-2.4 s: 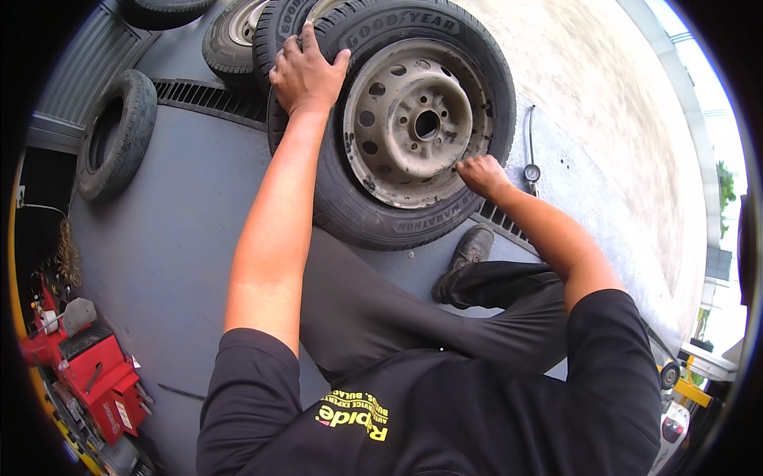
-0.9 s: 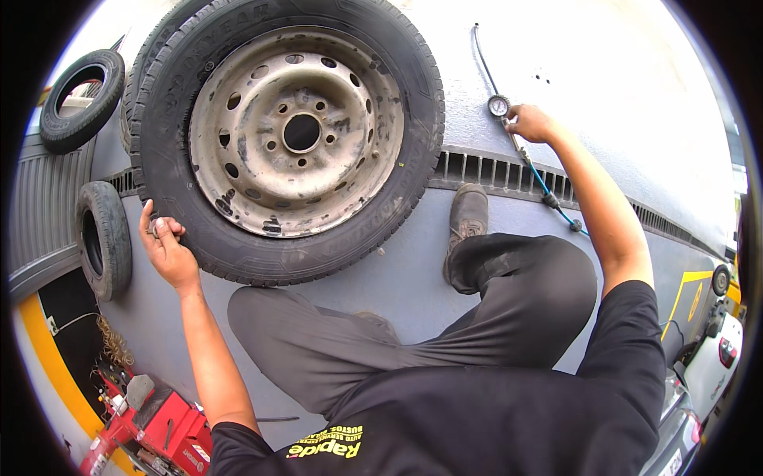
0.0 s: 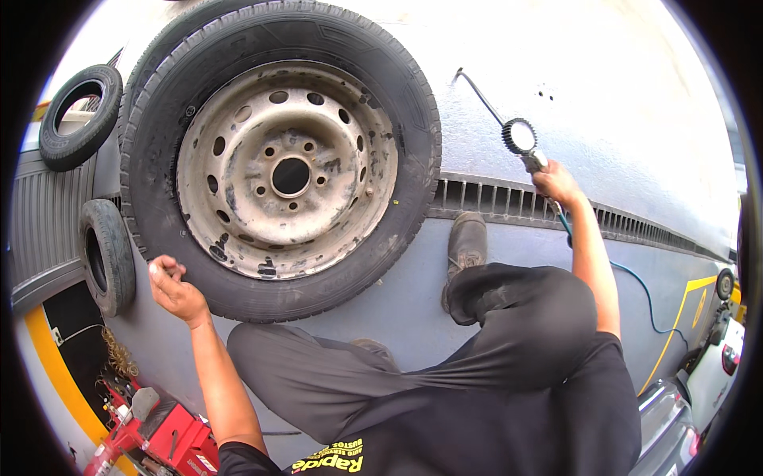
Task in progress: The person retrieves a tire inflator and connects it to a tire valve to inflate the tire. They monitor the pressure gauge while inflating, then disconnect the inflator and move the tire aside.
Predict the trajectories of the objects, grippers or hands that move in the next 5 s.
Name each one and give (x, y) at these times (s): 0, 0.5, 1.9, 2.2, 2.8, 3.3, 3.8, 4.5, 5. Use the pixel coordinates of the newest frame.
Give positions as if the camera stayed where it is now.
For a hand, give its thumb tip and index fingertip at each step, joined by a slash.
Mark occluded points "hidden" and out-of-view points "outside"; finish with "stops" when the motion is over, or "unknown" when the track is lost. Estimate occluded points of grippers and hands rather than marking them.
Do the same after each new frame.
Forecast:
tire inflator with pressure gauge: (520, 136) (623, 224) (495, 266) (451, 313) (444, 324) (447, 314) (450, 313) (446, 304) (458, 304)
left hand: (152, 261)/(171, 253) (393, 190)/(388, 150) (363, 184)/(356, 169) (364, 188)/(361, 175) (363, 188)/(361, 185) (365, 188)/(369, 168) unknown
right hand: (536, 179)/(538, 175) (612, 299)/(616, 283) (550, 343)/(548, 325) (520, 356)/(521, 345) (511, 356)/(514, 346) (500, 352)/(508, 344) (497, 347)/(506, 341) (495, 340)/(503, 334) (501, 335)/(507, 329)

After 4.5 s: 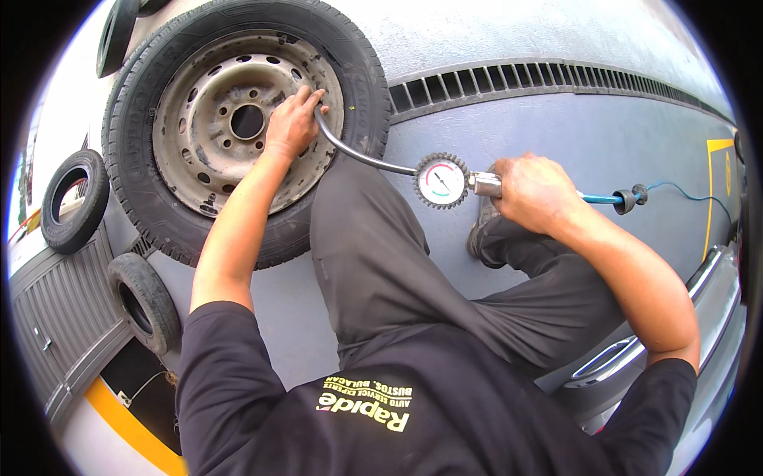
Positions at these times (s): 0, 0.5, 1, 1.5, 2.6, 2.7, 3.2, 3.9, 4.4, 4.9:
tire inflator with pressure gauge: (441, 181) (446, 170) (454, 167) (454, 163) (453, 162) stops
left hand: (324, 107)/(322, 91) (307, 126)/(305, 110) (468, 251)/(469, 248) (479, 239)/(476, 237) (486, 244)/(485, 241) (484, 243)/(483, 240) unknown
right hand: (503, 192)/(511, 186) (507, 185)/(514, 181) (507, 180)/(517, 173) (508, 179)/(515, 169) (510, 176)/(516, 170) stops

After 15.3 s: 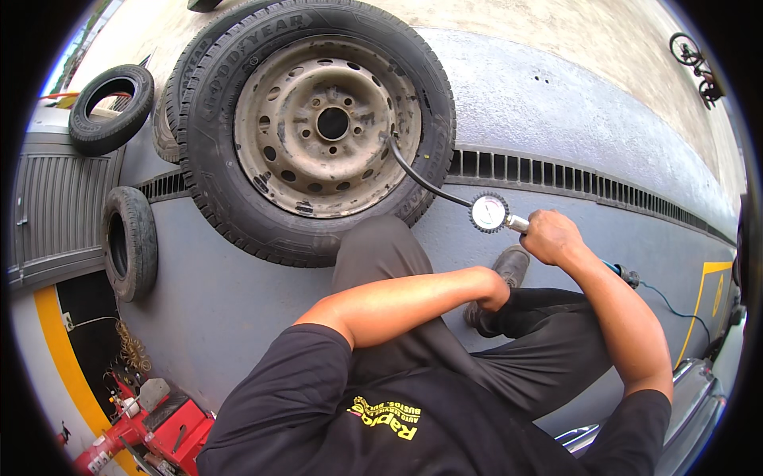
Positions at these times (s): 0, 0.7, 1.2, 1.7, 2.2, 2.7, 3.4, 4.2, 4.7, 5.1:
right hand: (533, 236)/(536, 237) (533, 236)/(537, 236) (534, 235)/(538, 236) (521, 233)/(520, 233) (519, 231)/(517, 230) (520, 230)/(517, 229) (521, 228)/(518, 226) (535, 228)/(538, 231) stops

